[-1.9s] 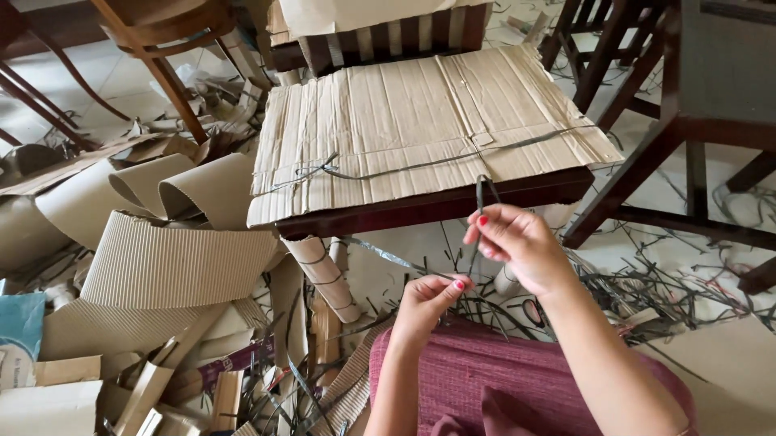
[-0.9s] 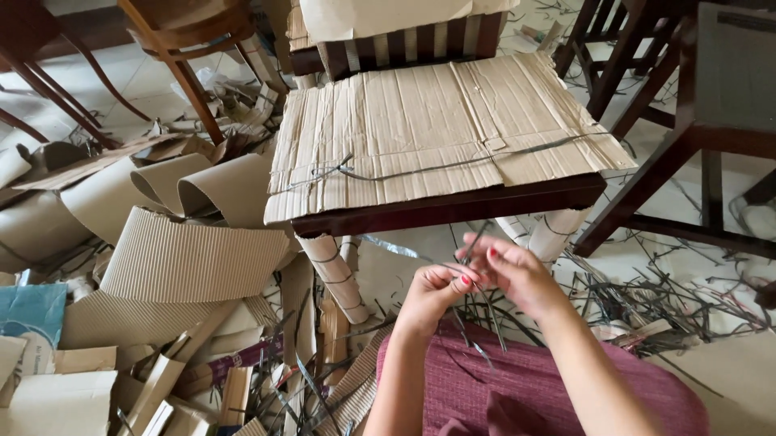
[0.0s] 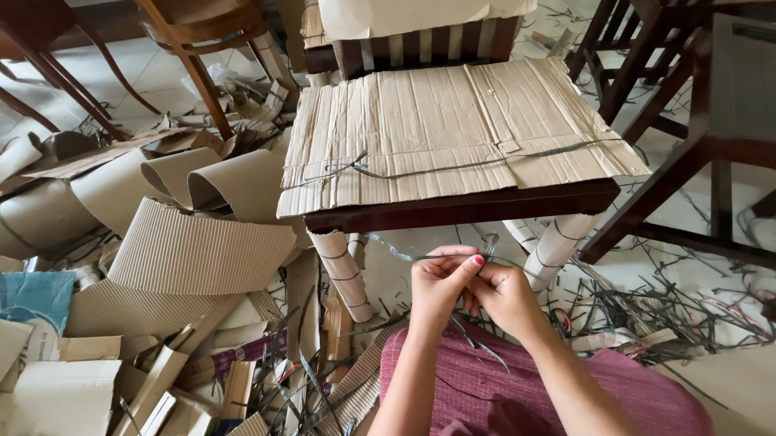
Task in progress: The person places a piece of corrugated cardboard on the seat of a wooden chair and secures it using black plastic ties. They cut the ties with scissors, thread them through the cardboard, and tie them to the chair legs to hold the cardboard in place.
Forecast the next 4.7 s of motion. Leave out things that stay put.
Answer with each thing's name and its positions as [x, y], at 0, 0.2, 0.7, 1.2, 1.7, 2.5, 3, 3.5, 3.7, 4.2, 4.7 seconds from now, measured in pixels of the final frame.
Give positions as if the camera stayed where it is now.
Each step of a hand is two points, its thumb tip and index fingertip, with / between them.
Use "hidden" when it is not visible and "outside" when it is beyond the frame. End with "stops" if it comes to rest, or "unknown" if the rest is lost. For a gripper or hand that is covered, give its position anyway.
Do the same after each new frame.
long black plastic tie: [467, 258] [469, 261] [477, 259] [469, 278] [453, 282] [450, 273] [451, 271] [449, 271] [449, 271] [448, 279] [452, 281]
left hand: [479, 259]/[476, 253] [478, 260]/[474, 255] [478, 263]/[469, 257] [466, 270]/[474, 266] [453, 289]/[456, 290] [440, 280]/[443, 272] [444, 283]/[449, 280] [440, 279]/[446, 274] [443, 279]/[444, 273] [440, 285]/[441, 271] [454, 292]/[447, 278]
right hand: [465, 275]/[463, 298] [461, 272]/[456, 287] [480, 259]/[483, 257] [470, 287]/[472, 281] [456, 297]/[454, 300] [452, 265]/[458, 249] [456, 268]/[456, 266] [458, 277]/[453, 268] [454, 280]/[450, 269] [452, 280]/[452, 281] [454, 284]/[452, 290]

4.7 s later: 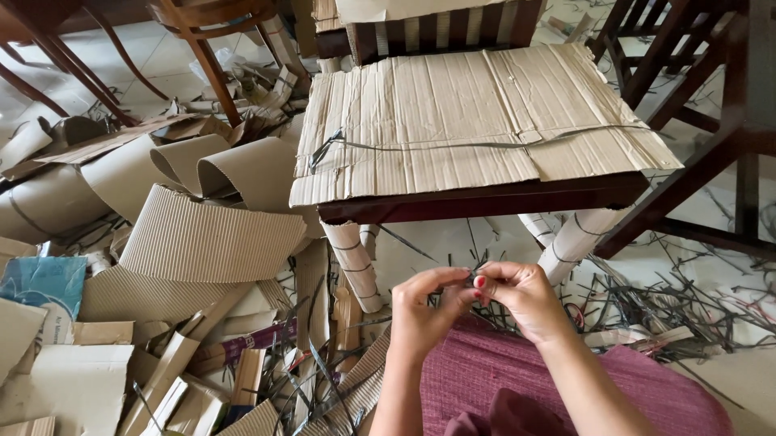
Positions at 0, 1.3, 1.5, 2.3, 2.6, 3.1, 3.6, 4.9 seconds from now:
long black plastic tie: [473, 277] [488, 271] [493, 274] [538, 341] [523, 365] [516, 322] [493, 314] [487, 299]
left hand: [476, 288]/[469, 274] [438, 256]/[454, 261] [427, 256]/[440, 267] [518, 284]/[526, 318] [528, 293]/[542, 295] [508, 310]/[512, 306] [497, 341]/[501, 334] [474, 292]/[479, 290]
right hand: [474, 280]/[472, 286] [538, 282]/[533, 284] [560, 286]/[557, 290] [533, 358]/[527, 346] [511, 388]/[512, 393] [531, 339]/[512, 321] [480, 275]/[474, 287] [575, 297]/[545, 292]

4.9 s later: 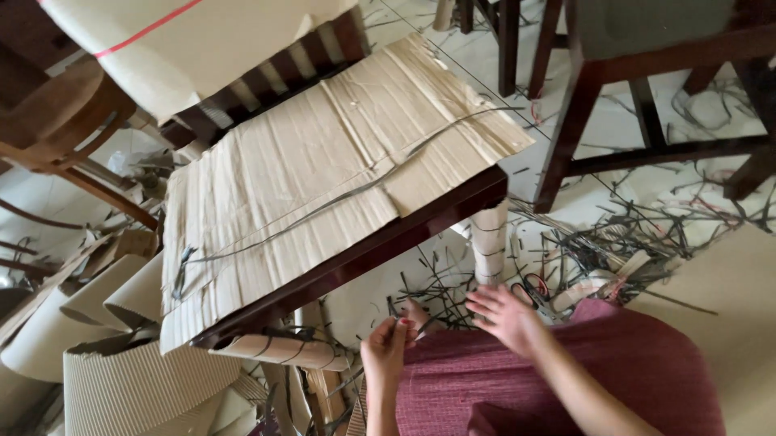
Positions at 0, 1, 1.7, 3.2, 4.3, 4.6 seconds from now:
long black plastic tie: [418, 325] [470, 270] [466, 148] [450, 164] [474, 132] [443, 132]
left hand: [403, 324]/[408, 318] [417, 336]/[414, 315] [477, 161]/[475, 150] [470, 153]/[475, 136] [463, 139]/[460, 132] [454, 128]/[450, 123]
right hand: [501, 284]/[478, 286] [539, 208]/[533, 209] [483, 142]/[481, 147] [462, 162]/[465, 165] [523, 105]/[515, 100] [480, 145]/[469, 133]

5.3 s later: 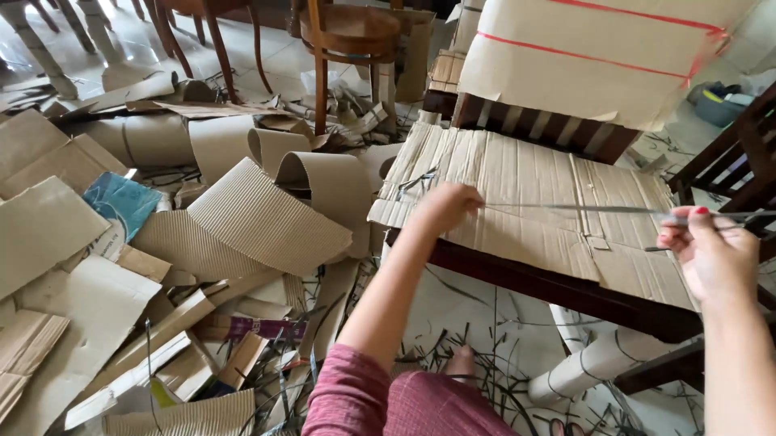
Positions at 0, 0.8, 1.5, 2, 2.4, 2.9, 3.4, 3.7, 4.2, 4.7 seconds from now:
long black plastic tie: [558, 207] [659, 239] [665, 253] [663, 261] [668, 260] [688, 264] [682, 275] [680, 278] [673, 270] [671, 277]
left hand: [478, 207]/[487, 209] [646, 242]/[651, 250] [670, 281]/[662, 281] [684, 284]/[659, 287] [688, 268]/[661, 282] [694, 267]/[667, 286] [704, 271]/[670, 287] [698, 271]/[676, 285] [683, 282]/[673, 279] [668, 285]/[668, 285]
right hand: [686, 211]/[671, 216] [775, 222]/[740, 226] [737, 205]/[733, 198] [745, 236]/[746, 236] outside/[744, 364] [761, 314]/[728, 322] [700, 295]/[709, 287] [672, 298]/[676, 293] [685, 287]/[693, 273] [687, 293]/[687, 275]

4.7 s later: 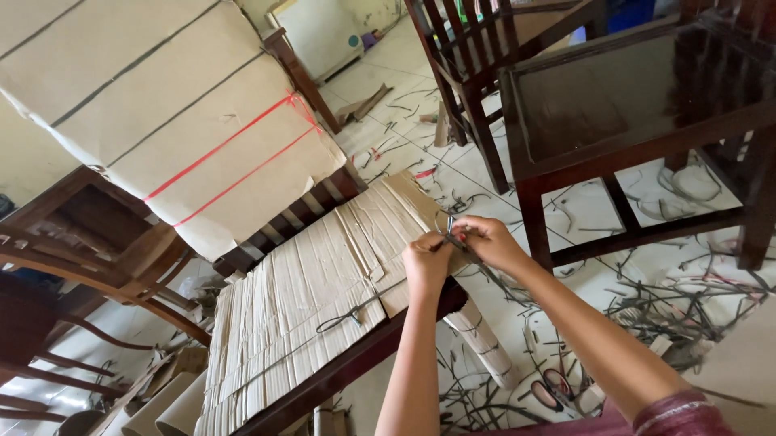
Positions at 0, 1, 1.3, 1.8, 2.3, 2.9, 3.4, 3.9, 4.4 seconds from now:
long black plastic tie: [446, 237] [443, 229] [433, 239] [420, 244] [418, 239] [430, 232] [438, 245] [445, 255] [402, 269]
left hand: [454, 242]/[454, 242] [441, 228]/[451, 229] [425, 241]/[432, 243] [413, 236]/[419, 237] [410, 237]/[420, 240] [429, 232]/[432, 232] [433, 255]/[446, 245] [430, 272]/[437, 264] [400, 282]/[403, 283]
right hand: [464, 239]/[449, 228] [480, 213]/[480, 203] [509, 201]/[511, 188] [472, 222]/[464, 207] [498, 232]/[471, 205] [455, 237]/[453, 235] [453, 239]/[458, 237] [458, 249]/[457, 249] [421, 269]/[418, 253]

